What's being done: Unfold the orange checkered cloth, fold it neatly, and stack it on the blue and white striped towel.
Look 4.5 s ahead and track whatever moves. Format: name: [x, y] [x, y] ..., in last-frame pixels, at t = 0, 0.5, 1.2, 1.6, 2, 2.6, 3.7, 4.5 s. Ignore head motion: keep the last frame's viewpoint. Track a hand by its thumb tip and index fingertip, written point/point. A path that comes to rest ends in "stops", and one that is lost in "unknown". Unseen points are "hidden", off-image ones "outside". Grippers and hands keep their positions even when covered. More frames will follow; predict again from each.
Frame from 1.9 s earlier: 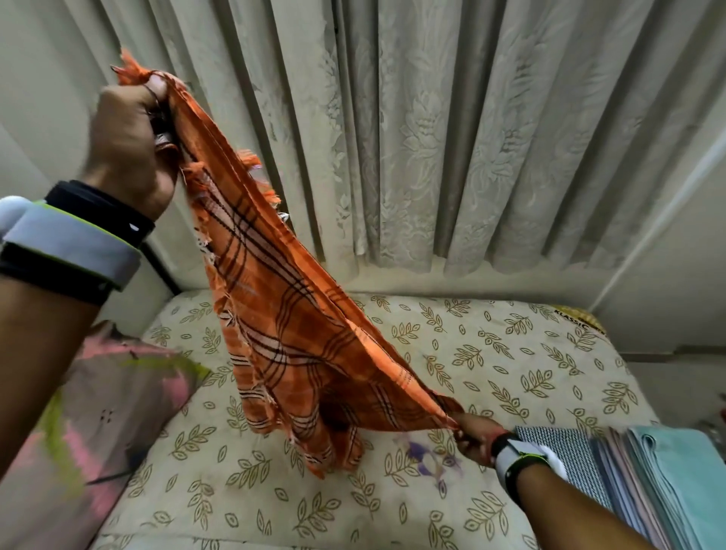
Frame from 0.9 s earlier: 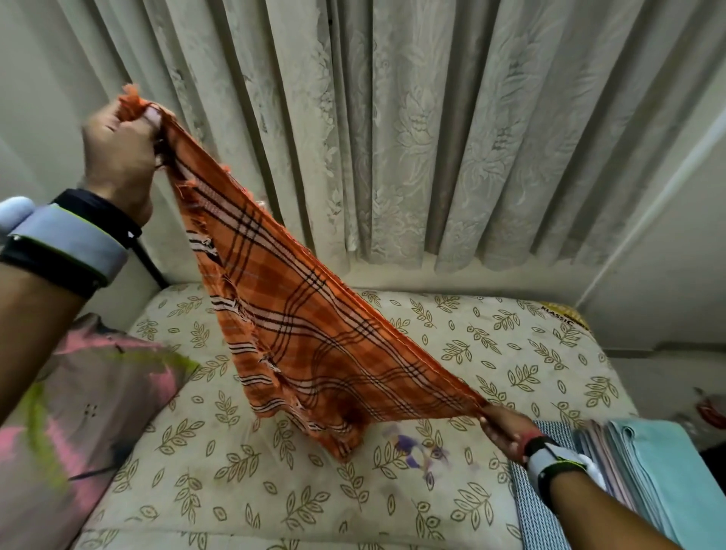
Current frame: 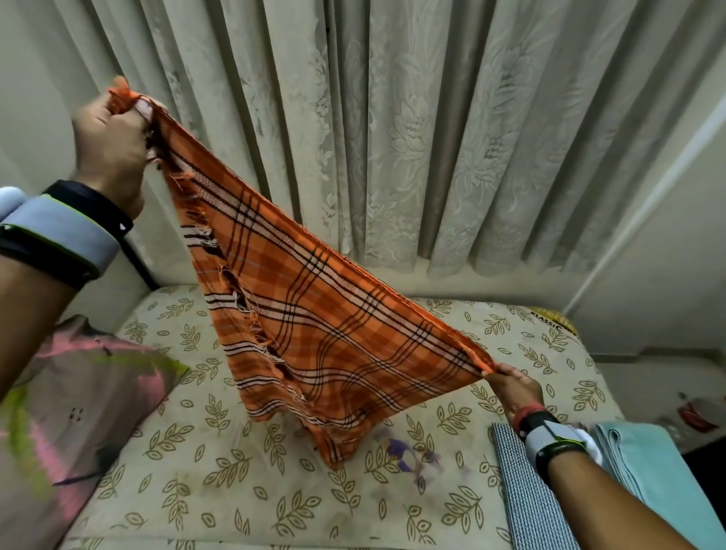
orange checkered cloth: [318, 314] [340, 300] [329, 290] [331, 301] [324, 314] [325, 334] [344, 381] [338, 386]
left hand: [146, 110]/[157, 109] [75, 165]/[89, 167] [92, 186]/[97, 186] [79, 160]/[89, 168] [74, 176]/[81, 172] [144, 163]/[160, 179] [339, 294]/[353, 298] [313, 306]/[333, 304]
right hand: [484, 378]/[492, 365] [540, 239]/[541, 232] [547, 197]/[547, 188] [554, 173]/[555, 167] [540, 190]/[538, 187] [478, 207]/[469, 206] [350, 293]/[346, 289] [359, 302]/[355, 292]

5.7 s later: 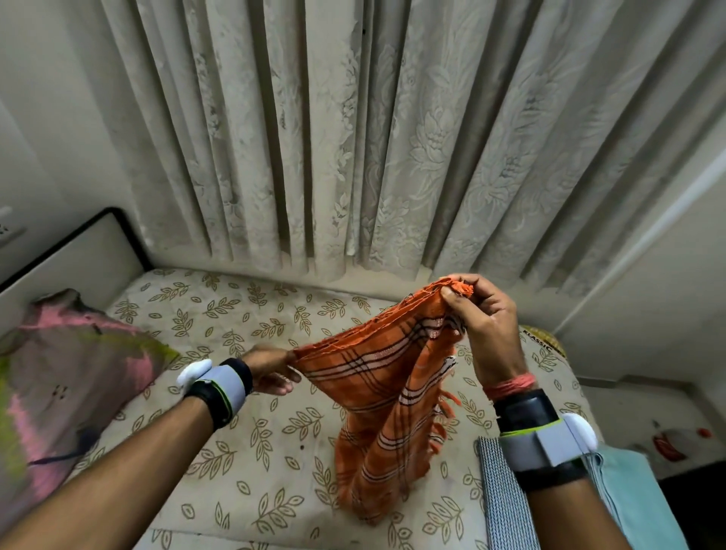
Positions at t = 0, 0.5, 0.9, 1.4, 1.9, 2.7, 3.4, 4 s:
orange checkered cloth: [391, 391] [369, 292] [372, 274] [371, 305] [383, 301] [405, 245] [394, 301] [361, 445]
left hand: [298, 350]/[298, 364] [290, 170]/[292, 185] [272, 173]/[282, 191] [288, 212]/[283, 209] [302, 189]/[308, 193] [339, 158]/[336, 160] [310, 274]/[310, 276] [246, 509]/[252, 516]
right hand: [449, 291]/[448, 282] [501, 239]/[500, 232] [489, 206]/[487, 205] [491, 213]/[489, 212] [503, 220]/[502, 220] [501, 178]/[494, 174] [484, 300]/[477, 301] [449, 545]/outside

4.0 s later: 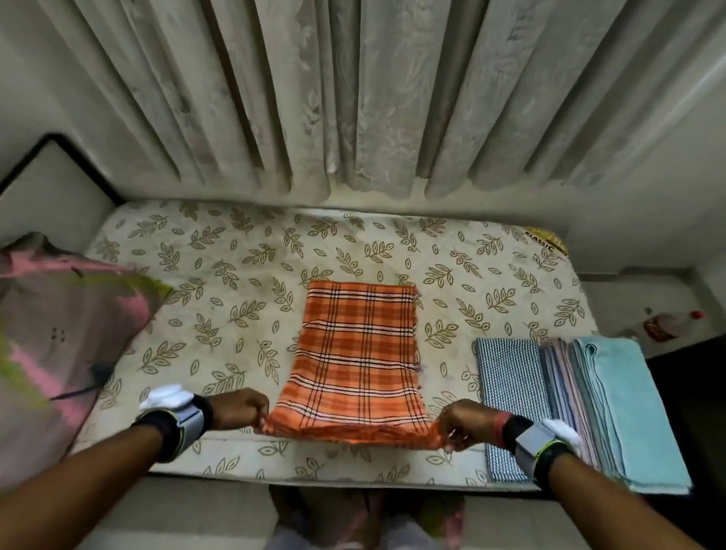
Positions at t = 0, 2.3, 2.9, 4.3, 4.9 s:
orange checkered cloth: [357, 361] [356, 346] [359, 342] [358, 350] [354, 357]
left hand: [252, 426]/[258, 431] [319, 308]/[315, 294] [323, 345]/[325, 327] [299, 402]/[314, 382] [303, 343]/[308, 344]
right hand: [446, 438]/[439, 443] [406, 311]/[416, 300] [394, 352]/[399, 328] [399, 401]/[390, 385] [403, 347]/[402, 340]

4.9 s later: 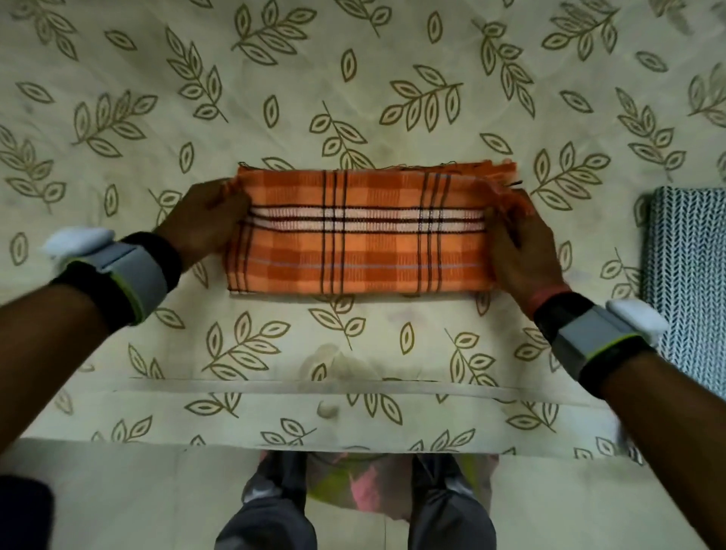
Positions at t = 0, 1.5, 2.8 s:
orange checkered cloth: [372, 230] [365, 228] outside
left hand: [248, 197]/[261, 199] [247, 210]/[228, 188] outside
right hand: [493, 209]/[488, 191] [482, 202]/[504, 181] outside

